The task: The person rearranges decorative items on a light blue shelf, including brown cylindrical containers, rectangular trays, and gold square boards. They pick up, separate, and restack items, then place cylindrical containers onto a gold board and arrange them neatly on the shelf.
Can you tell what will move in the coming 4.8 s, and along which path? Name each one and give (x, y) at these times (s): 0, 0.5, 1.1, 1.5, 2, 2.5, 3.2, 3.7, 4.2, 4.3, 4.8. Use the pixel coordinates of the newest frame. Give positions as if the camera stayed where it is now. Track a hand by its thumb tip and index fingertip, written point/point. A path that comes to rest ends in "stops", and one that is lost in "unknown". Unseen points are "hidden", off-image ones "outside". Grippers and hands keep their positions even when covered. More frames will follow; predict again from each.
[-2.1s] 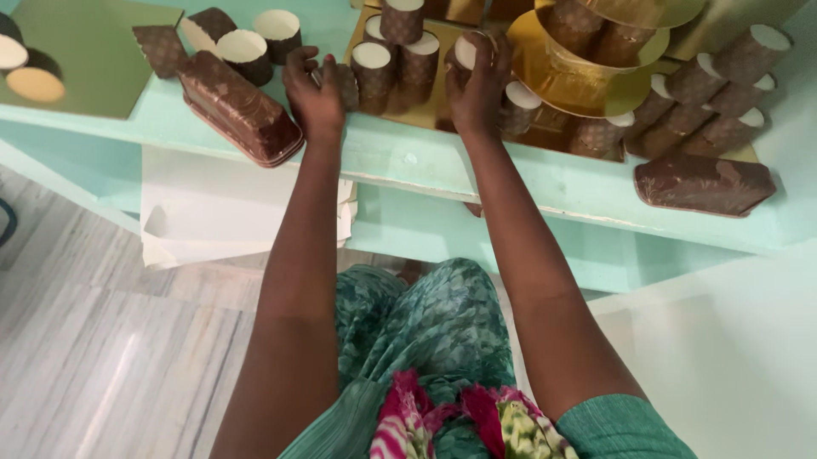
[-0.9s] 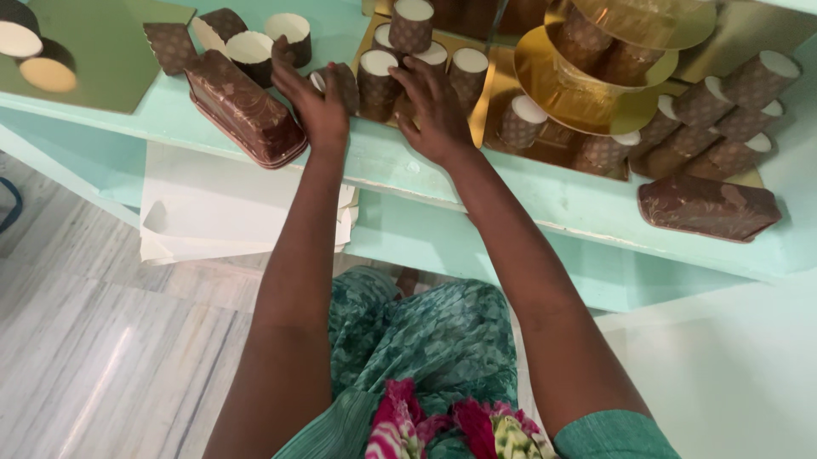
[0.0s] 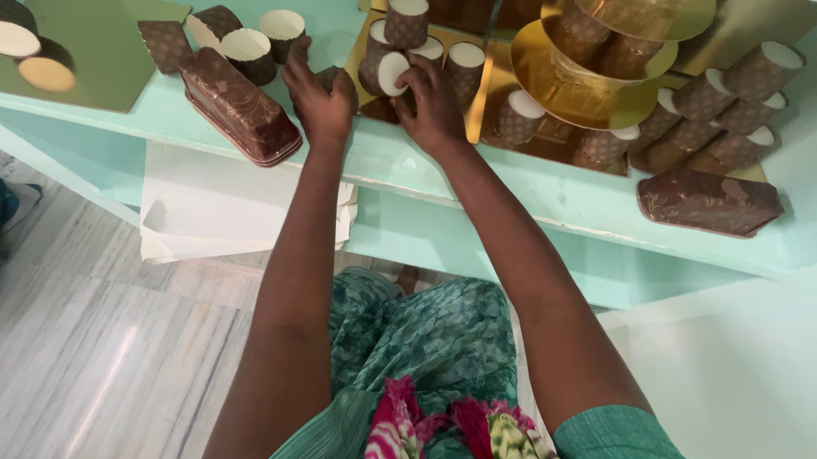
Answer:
brown dotted paper cup: (384, 73) (404, 41) (458, 32) (461, 34) stops
brown dotted paper cup: (336, 87) (347, 94) (337, 90) (338, 94) (341, 86) (387, 68) outside outside (444, 12) stops
left hand: (341, 75)/(302, 37) (351, 80)/(313, 47) (338, 74)/(288, 45) (342, 80)/(290, 50) (301, 56)/(274, 42) (320, 59)/(289, 37) (374, 102)/(375, 88) (373, 104)/(376, 92) (378, 107)/(378, 81) (380, 107)/(377, 84) (379, 108)/(378, 91)
right hand: (395, 101)/(402, 82) (408, 66)/(425, 37) (449, 40)/(471, 17) (454, 36)/(478, 14) (357, 129)/(352, 69) (370, 95)/(388, 45) (463, 6)/outside outside (389, 97)/(396, 90) (388, 103)/(393, 95) (410, 104)/(411, 89)

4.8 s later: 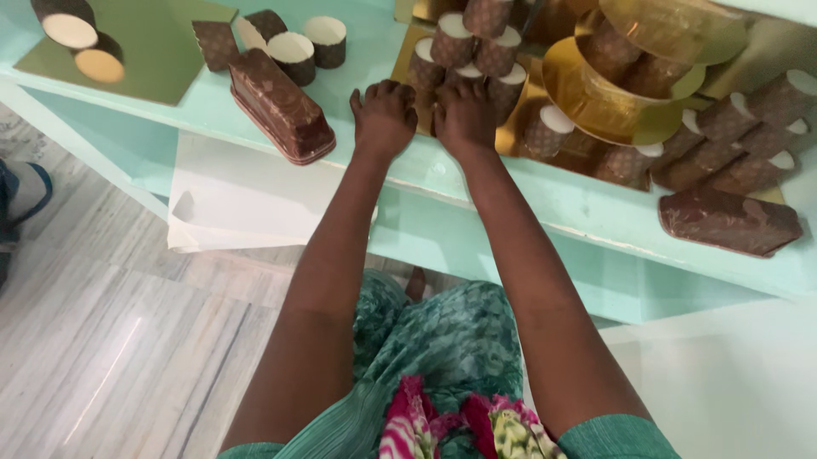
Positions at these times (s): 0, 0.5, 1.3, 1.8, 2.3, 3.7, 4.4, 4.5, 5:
left hand: (409, 110)/(409, 94) (410, 109)/(410, 95) (403, 109)/(402, 81) (402, 107)/(401, 76) (403, 108)/(403, 86) (399, 109)/(397, 81) (410, 144)/(409, 116) (411, 167)/(404, 138) (350, 156)/(296, 129)
right hand: (438, 108)/(440, 94) (436, 108)/(434, 95) (435, 114)/(430, 100) (419, 129)/(429, 102) (420, 126)/(429, 97) (425, 115)/(433, 106) (428, 108)/(435, 110) (431, 107)/(437, 110) (424, 112)/(440, 112)

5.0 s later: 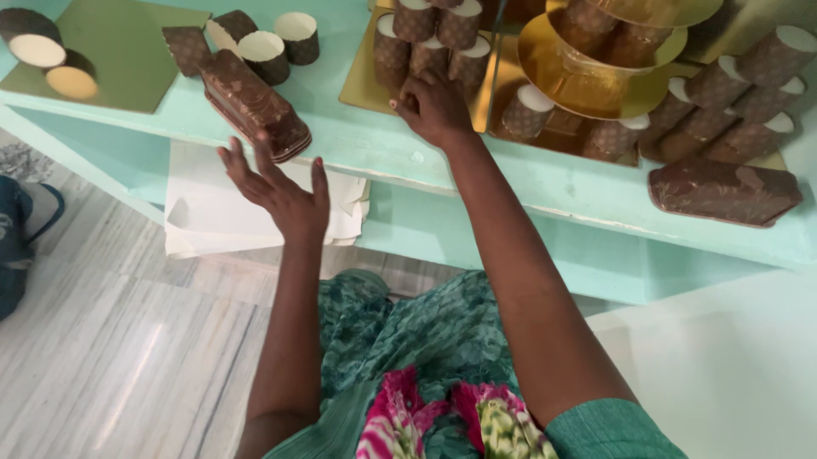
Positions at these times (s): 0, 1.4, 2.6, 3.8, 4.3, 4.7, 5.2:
brown patterned loaf tray stack: (255, 105) (366, 107) (317, 103) (332, 112) (331, 105) (336, 109) (326, 111)
brown patterned loaf tray: hidden hidden (378, 56) (394, 86) (412, 90) stops
left hand: (320, 160)/(258, 139) (344, 111)/(318, 61) (243, 87)/(268, 66) (257, 82)/(282, 65) (255, 84)/(272, 67) (247, 91)/(282, 69) (249, 88)/(288, 73)
right hand: (394, 108)/(410, 106) (386, 93)/(394, 59) (415, 76)/(425, 41) (416, 90)/(418, 85) (371, 130)/(376, 87) (383, 131)/(384, 90) (475, 164)/(479, 124)

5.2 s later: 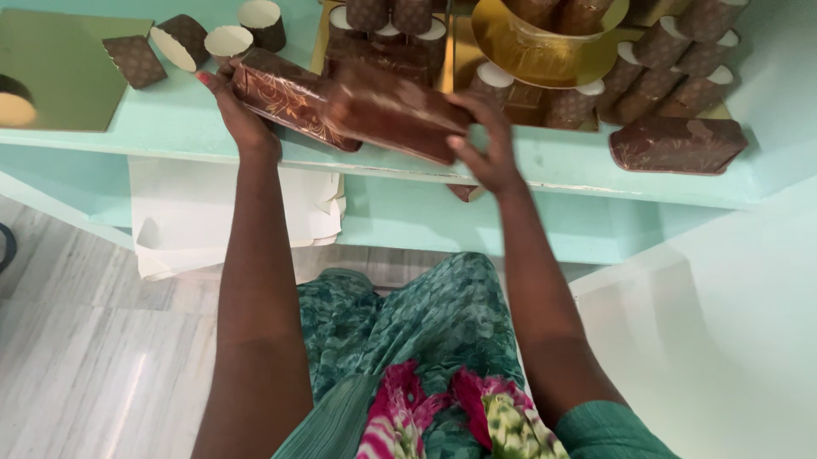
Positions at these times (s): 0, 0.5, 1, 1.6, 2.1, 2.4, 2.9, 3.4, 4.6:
brown patterned loaf tray stack: (287, 97) (300, 99) (302, 100) (301, 101) (301, 104) (302, 106) (300, 104) stops
brown patterned loaf tray: (396, 112) (567, 141) (521, 118) (527, 124) (494, 145) (519, 125) (529, 112) (520, 106) (521, 104)
brown dotted paper cup: (574, 103) (574, 103) (574, 103) (574, 103) (574, 103) (574, 103) (574, 103) (574, 103) (623, 95)
right hand: (452, 141)/(452, 100) (602, 169)/(615, 140) (559, 142)/(582, 112) (569, 138)/(584, 109) (493, 164)/(523, 120) (521, 142)/(548, 106) (536, 126)/(568, 100) (542, 126)/(557, 129) (605, 102)/(640, 76)

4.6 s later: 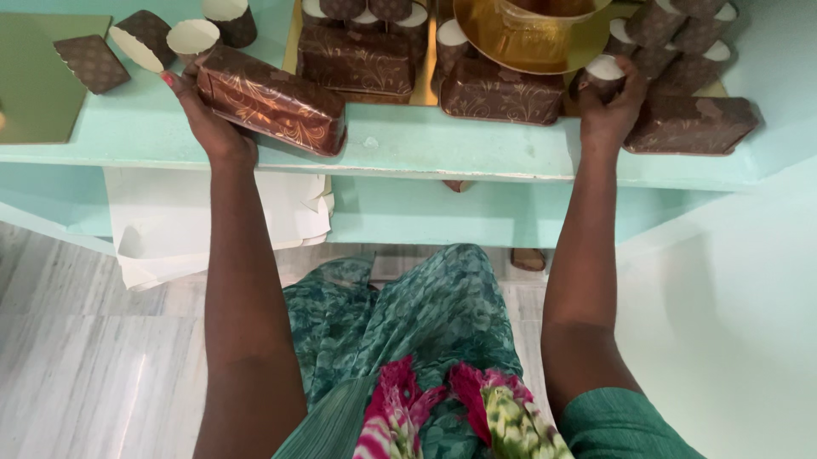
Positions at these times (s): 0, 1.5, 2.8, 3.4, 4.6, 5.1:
brown dotted paper cup: (451, 45) (451, 45) (435, 49) (430, 75) (421, 73) (421, 73)
left hand: (163, 83)/(197, 53) (169, 82)/(209, 65) (180, 73)/(223, 57) (180, 75)/(221, 57) (174, 83)/(213, 62) (191, 72)/(222, 61)
right hand: (586, 85)/(620, 57) (473, 98)/(470, 82) (459, 41)/(461, 42) (449, 70)/(452, 75) (483, 133)/(497, 110) (483, 133)/(491, 130)

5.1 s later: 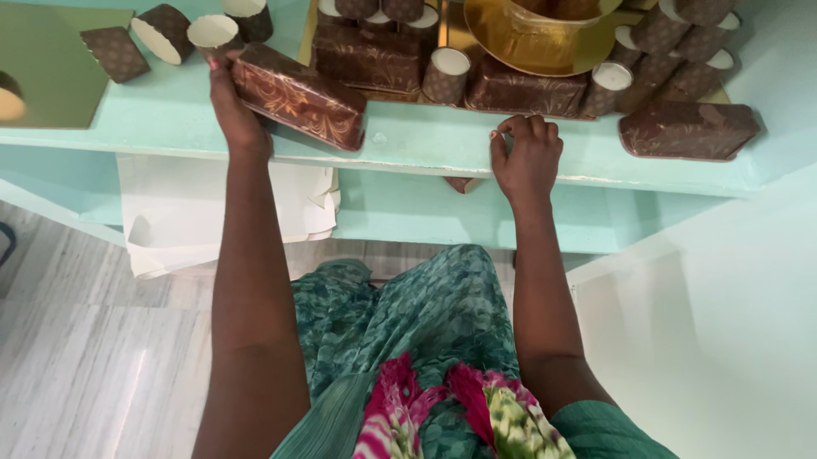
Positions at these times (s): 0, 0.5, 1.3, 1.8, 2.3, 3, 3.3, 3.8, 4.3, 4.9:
brown patterned loaf tray stack: (297, 96) (311, 92) (314, 109) (311, 105) (311, 105) (306, 106) (304, 107) (308, 116) (314, 115) (316, 111)
brown dotted paper cup: (115, 54) (115, 54) (115, 54) (115, 54) (119, 47) (118, 49) (112, 46) (111, 39) (106, 39) (86, 25)
left hand: (211, 65)/(241, 55) (225, 57)/(257, 52) (211, 60)/(165, 48) (157, 64)/(67, 49) (150, 85)/(75, 47) (142, 85)/(62, 53) (133, 98)/(57, 55) (144, 95)/(67, 53) (174, 85)/(119, 31) (162, 37)/outside
right hand: (494, 134)/(502, 132) (363, 153)/(384, 87) (355, 155)/(365, 90) (353, 150)/(364, 88) (352, 149)/(364, 89) (347, 151)/(361, 94) (347, 155)/(355, 93) (349, 159)/(357, 98) (353, 158)/(364, 100) (356, 153)/(370, 94)

